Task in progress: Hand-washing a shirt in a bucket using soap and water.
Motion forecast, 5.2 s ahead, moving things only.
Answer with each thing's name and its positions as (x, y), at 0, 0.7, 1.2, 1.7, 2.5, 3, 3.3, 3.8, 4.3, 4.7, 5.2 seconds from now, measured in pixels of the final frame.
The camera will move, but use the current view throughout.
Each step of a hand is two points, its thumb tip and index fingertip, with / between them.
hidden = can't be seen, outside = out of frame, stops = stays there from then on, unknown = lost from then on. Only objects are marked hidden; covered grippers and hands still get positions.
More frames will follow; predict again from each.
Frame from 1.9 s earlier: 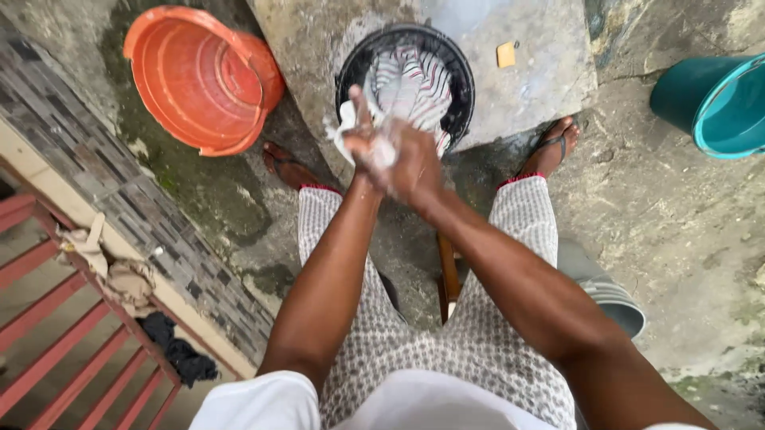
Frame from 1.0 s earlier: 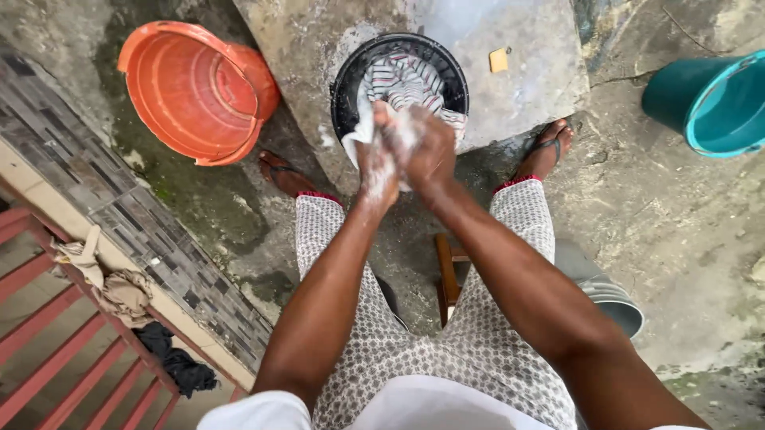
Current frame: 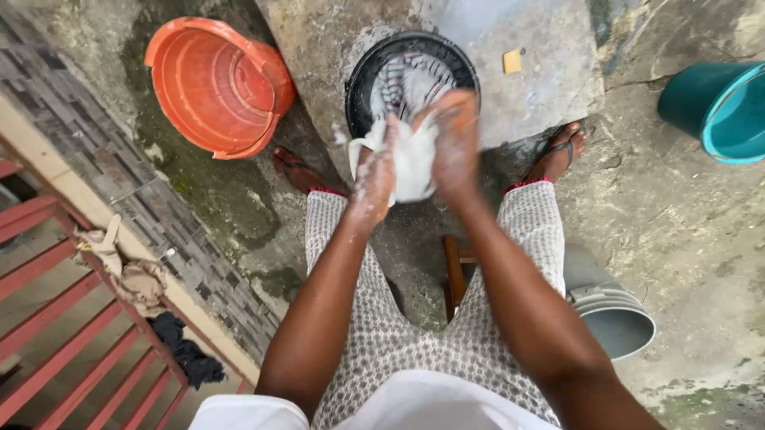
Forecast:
white striped shirt: (409, 119) (414, 114) (418, 129) (427, 95) (426, 94) (433, 92) (419, 109) (324, 217) (98, 234) outside (379, 314)
left hand: (384, 122)/(407, 128) (399, 134)/(414, 126) (358, 130)/(376, 142) (410, 162)/(408, 139) (425, 148)/(422, 153) (422, 165)/(412, 152) (414, 159)/(410, 155) (73, 392)/(190, 296) unknown
right hand: (438, 115)/(420, 118) (425, 102)/(418, 115) (479, 105)/(466, 117) (408, 125)/(420, 136) (425, 129)/(429, 129) (415, 139)/(413, 143) (442, 111)/(433, 120) (430, 160)/(445, 121) (371, 209)/(390, 157) (414, 224)/(411, 193) unknown

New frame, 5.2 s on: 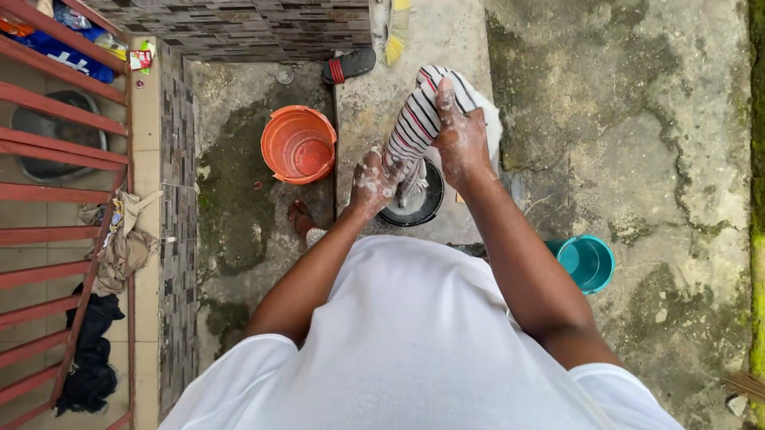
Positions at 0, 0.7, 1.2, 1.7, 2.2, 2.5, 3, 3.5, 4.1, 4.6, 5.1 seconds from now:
white striped shirt: (421, 119) (410, 130) (415, 130) (431, 156) (436, 155) (437, 171) (429, 162) (446, 187) (436, 173) (418, 172) (413, 164)
left hand: (405, 166)/(385, 148) (382, 95)/(371, 91) (377, 56)/(377, 83) (387, 67)/(407, 87) (427, 130)/(448, 78) (442, 131)/(452, 115) (430, 122)/(433, 120) (449, 141)/(443, 136) (405, 152)/(419, 165) (426, 176)/(415, 169) (395, 155)/(395, 152)
right hand: (442, 83)/(443, 91) (479, 96)/(454, 105) (479, 95)/(461, 108) (418, 182)/(441, 126) (450, 125)/(434, 141) (469, 130)/(446, 123) (456, 140)/(451, 140) (449, 150)/(448, 147) (404, 158)/(407, 154) (427, 155)/(428, 156) (438, 179)/(434, 183)

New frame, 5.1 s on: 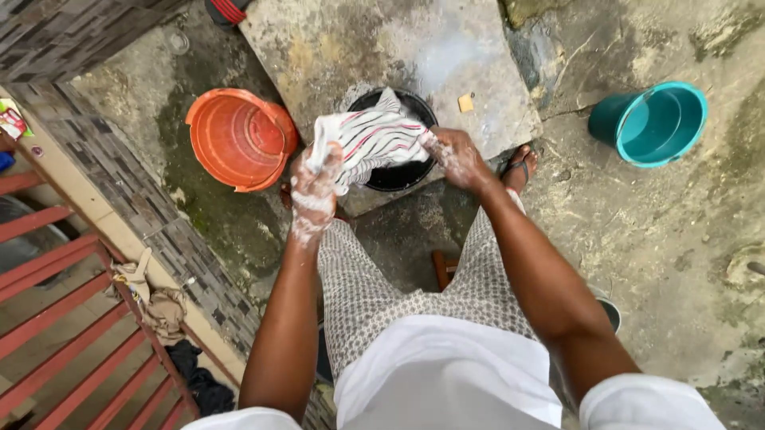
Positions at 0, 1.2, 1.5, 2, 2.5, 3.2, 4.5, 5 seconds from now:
white striped shirt: (377, 139) (394, 128) (391, 147) (389, 132) (380, 129) (396, 148) (387, 130) (418, 103)
left hand: (343, 154)/(342, 145) (371, 144)/(383, 140) (365, 154)/(380, 149) (369, 160)/(383, 158) (384, 141)/(364, 149) (410, 191)/(419, 182) (361, 146)/(377, 141) (356, 139)/(362, 141)
right hand: (420, 138)/(418, 138) (371, 164)/(366, 166) (367, 157)/(365, 166) (376, 133)/(373, 138) (387, 92)/(389, 95) (394, 161)/(393, 143) (391, 121)/(427, 126) (439, 88)/(420, 86)

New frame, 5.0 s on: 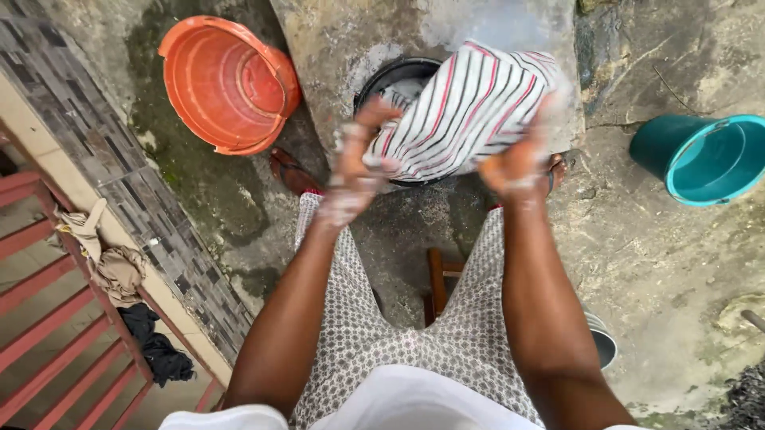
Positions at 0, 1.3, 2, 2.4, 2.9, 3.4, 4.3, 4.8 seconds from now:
white striped shirt: (464, 113) (409, 146) (424, 145) (404, 132) (410, 144) (423, 153) (413, 160) (396, 143)
left hand: (374, 145)/(380, 144) (252, 160)/(318, 139) (376, 158)/(390, 141) (362, 167)/(389, 167) (380, 200)/(400, 173) (419, 185)/(386, 142) (413, 175)/(398, 145) (359, 146)/(380, 145)
right hand: (500, 104)/(470, 87) (510, 123)/(484, 111) (477, 153)/(490, 114) (377, 162)/(389, 160) (427, 170)/(419, 147) (428, 150)/(427, 127) (422, 116)/(422, 142) (448, 161)/(428, 167)

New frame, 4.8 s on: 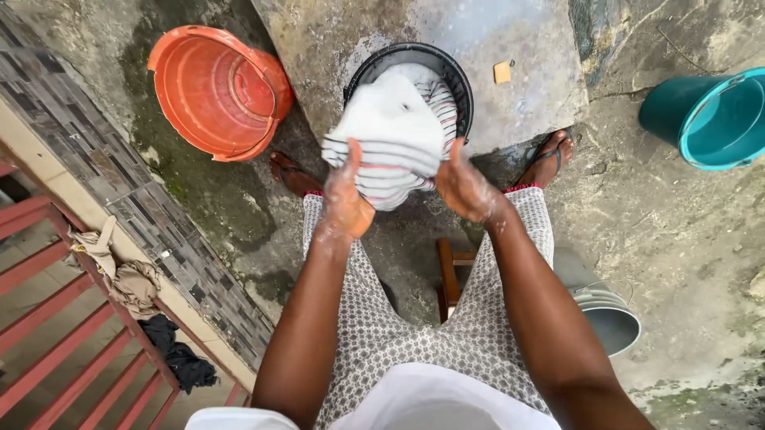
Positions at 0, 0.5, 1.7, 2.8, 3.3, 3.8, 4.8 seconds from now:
white striped shirt: (392, 137) (407, 119) (413, 154) (415, 140) (415, 142) (415, 121) (415, 127)
left hand: (354, 141)/(377, 140) (383, 147)/(397, 150) (391, 189)/(356, 158) (388, 127)/(411, 127) (384, 127)/(396, 123) (395, 126)/(397, 126) (362, 118)/(378, 117)
right hand: (444, 152)/(426, 159) (418, 140)/(422, 133) (450, 157)/(442, 155) (374, 160)/(387, 126) (407, 150)/(417, 128) (416, 140)/(403, 133) (479, 116)/(464, 108)

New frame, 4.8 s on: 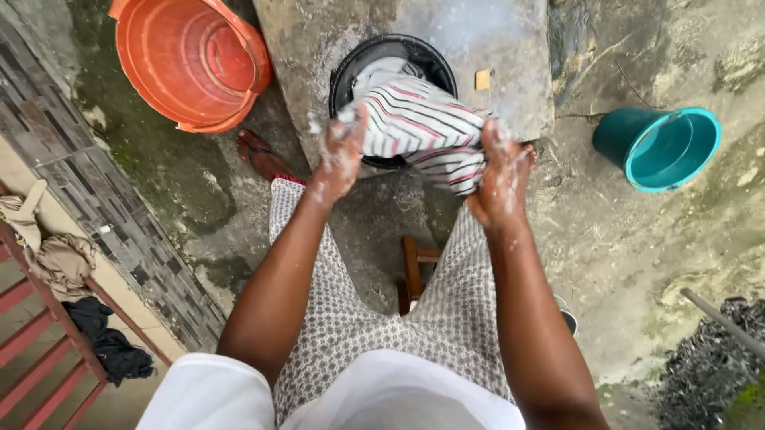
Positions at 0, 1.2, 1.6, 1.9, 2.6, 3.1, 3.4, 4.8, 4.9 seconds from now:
white striped shirt: (418, 125) (386, 125) (406, 213) (420, 285) (405, 330) (436, 262) (440, 261) (451, 326) (429, 294)
left hand: (364, 111)/(377, 112) (363, 161)/(373, 134) (395, 225)/(410, 213) (393, 315)/(351, 270) (346, 164)/(399, 175) (405, 197)/(462, 172) (448, 216)/(389, 152) outside/(326, 229) (234, 412)/(279, 194)
right hand: (486, 120)/(470, 112) (410, 129)/(415, 127) (410, 228)/(387, 148) (515, 259)/(499, 252) outside (474, 248)/(474, 194) (486, 309)/(495, 259) (584, 321)/(506, 260) (529, 318)/(493, 253)

